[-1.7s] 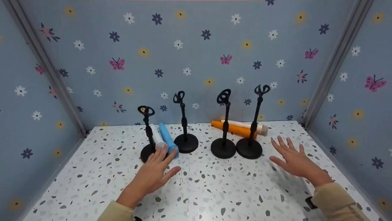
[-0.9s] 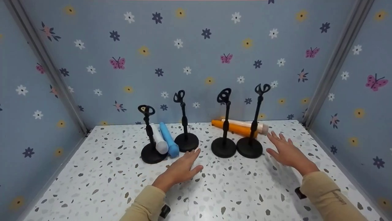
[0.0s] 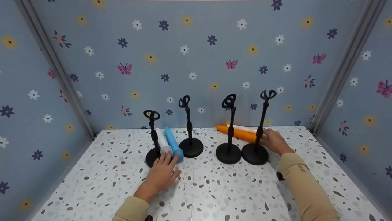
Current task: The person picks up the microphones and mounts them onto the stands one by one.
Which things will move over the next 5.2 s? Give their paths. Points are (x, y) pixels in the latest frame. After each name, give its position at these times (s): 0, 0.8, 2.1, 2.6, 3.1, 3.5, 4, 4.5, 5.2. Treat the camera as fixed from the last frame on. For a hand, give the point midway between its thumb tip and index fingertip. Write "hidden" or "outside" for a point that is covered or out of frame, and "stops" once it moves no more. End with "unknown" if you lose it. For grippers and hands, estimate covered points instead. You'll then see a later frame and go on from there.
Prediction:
orange microphone: (239, 134) (242, 134) (269, 132) (271, 130) (271, 133) (270, 134) (270, 133) (268, 137) (262, 138)
left hand: (175, 160) (175, 161) (183, 159) (194, 155) (203, 154) (211, 152) (223, 146) (227, 139) (227, 140)
right hand: (253, 135) (253, 137) (269, 124) (266, 119) (263, 121) (259, 129) (259, 131) (259, 144) (258, 148)

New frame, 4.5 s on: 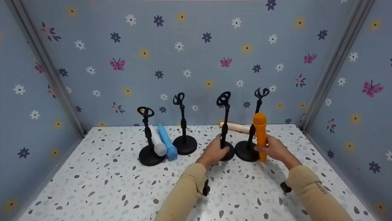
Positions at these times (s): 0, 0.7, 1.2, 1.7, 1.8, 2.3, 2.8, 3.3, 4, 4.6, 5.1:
orange microphone: (262, 134) (255, 135) (252, 127) (253, 108) (256, 102) (261, 92) (235, 95) (223, 93) (213, 96) (217, 104) (221, 101)
black microphone stand: (225, 130) (224, 135) (218, 146) (210, 150) stops
left hand: (221, 136) (221, 137) (216, 152) (211, 145) (212, 144) (211, 147) (213, 142) (212, 144) stops
right hand: (251, 141) (251, 145) (242, 138) (232, 122) (231, 116) (226, 99) (210, 101) (206, 104) (202, 107) (202, 111) (206, 106)

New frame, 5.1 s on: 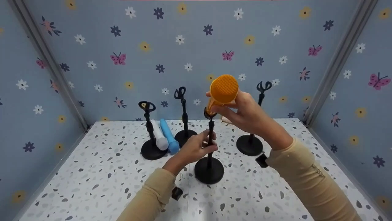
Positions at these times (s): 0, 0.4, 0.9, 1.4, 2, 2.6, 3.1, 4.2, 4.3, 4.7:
orange microphone: (221, 95) (221, 90) (219, 92) (212, 100) (215, 100) (215, 103) (214, 101) (214, 102) stops
right hand: (206, 99) (209, 95) (206, 96) (202, 104) (203, 105) (204, 106) (202, 105) (204, 105) (204, 105) (210, 107)

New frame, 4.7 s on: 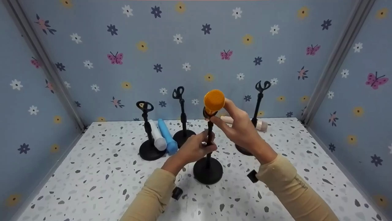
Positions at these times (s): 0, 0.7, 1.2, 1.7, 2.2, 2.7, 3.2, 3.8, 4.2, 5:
orange microphone: (213, 104) (213, 104) (213, 104) (213, 104) (213, 104) (213, 104) (213, 104) (213, 113) stops
right hand: (209, 107) (213, 157) (206, 165) stops

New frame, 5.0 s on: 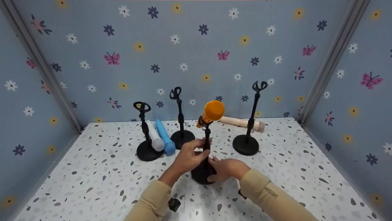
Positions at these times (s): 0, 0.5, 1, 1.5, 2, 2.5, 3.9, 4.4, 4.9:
left hand: (206, 143) (207, 141) (208, 141) (207, 143) (208, 144) (208, 145) (207, 146) (200, 165) (201, 167)

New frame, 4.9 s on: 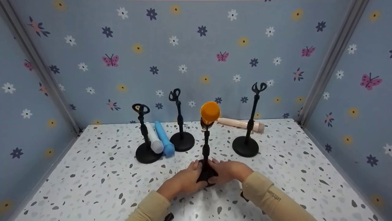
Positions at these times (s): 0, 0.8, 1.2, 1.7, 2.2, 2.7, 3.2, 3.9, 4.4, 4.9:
orange microphone: (209, 114) (210, 113) (213, 106) (215, 98) (215, 94) stops
black microphone stand: (206, 150) (207, 148) (210, 141) (212, 132) (211, 128) stops
left hand: (200, 169) (201, 166) (203, 159) (205, 151) (205, 145) unknown
right hand: (203, 167) (204, 164) (207, 158) (208, 148) (208, 143) (209, 142) (209, 142) (227, 145) (249, 133) (248, 124)

